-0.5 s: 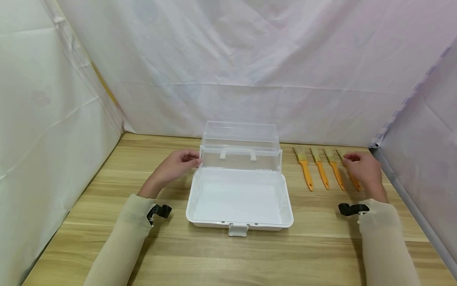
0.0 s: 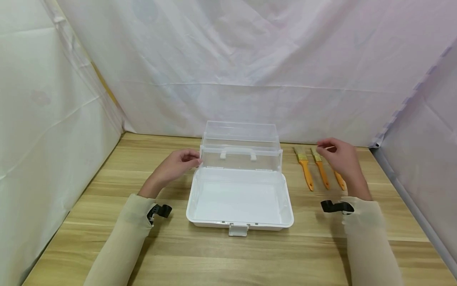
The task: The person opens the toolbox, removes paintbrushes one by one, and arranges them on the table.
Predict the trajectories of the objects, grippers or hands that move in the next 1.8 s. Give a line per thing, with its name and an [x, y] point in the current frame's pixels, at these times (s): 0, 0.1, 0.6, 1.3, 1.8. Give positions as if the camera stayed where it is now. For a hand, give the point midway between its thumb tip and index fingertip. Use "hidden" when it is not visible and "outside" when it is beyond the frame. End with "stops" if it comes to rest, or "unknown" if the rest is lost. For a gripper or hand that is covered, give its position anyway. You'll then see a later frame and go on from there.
right hand: [319, 146] [313, 145] [291, 149] [281, 157] [279, 159]

